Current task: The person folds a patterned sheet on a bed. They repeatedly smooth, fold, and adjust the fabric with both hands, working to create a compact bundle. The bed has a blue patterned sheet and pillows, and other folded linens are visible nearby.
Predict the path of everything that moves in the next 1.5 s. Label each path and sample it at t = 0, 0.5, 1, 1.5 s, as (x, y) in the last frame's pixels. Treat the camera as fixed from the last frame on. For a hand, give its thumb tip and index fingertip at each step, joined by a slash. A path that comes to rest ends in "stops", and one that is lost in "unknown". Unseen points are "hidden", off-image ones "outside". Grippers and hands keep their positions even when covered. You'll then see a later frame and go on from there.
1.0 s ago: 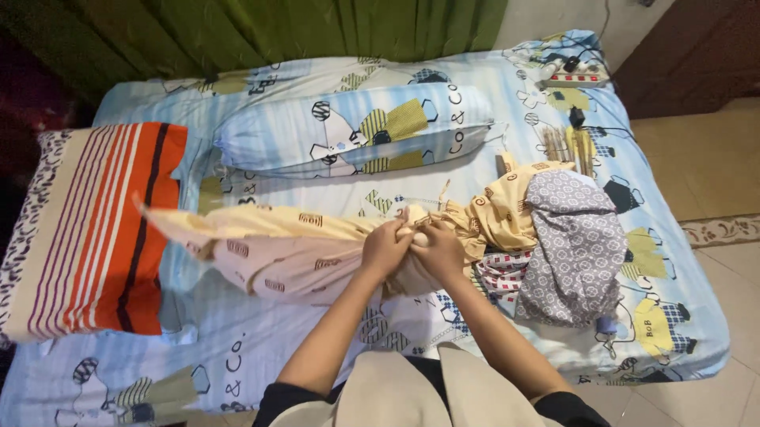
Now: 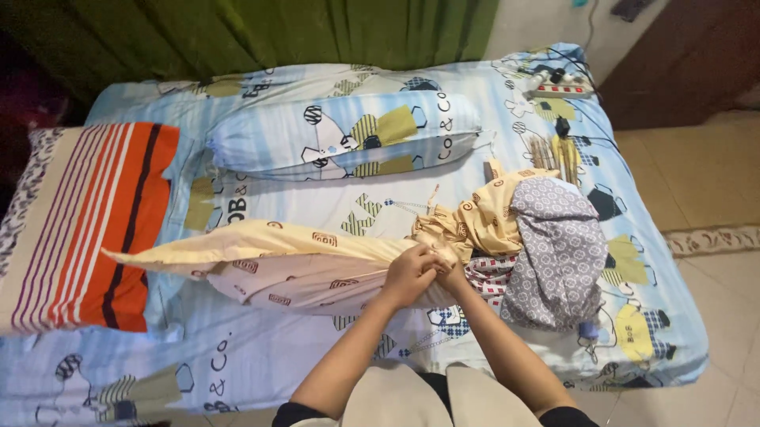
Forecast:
pillow in yellow patterned pillowcase: (311, 266) (351, 275) (341, 261) (343, 247)
left hand: (434, 272)/(440, 264) (428, 266)/(431, 239) (380, 232)/(386, 226) (372, 259)/(370, 235)
right hand: (430, 263)/(428, 239) (448, 246)/(448, 237) (462, 276)/(451, 243) (448, 237)/(456, 241)

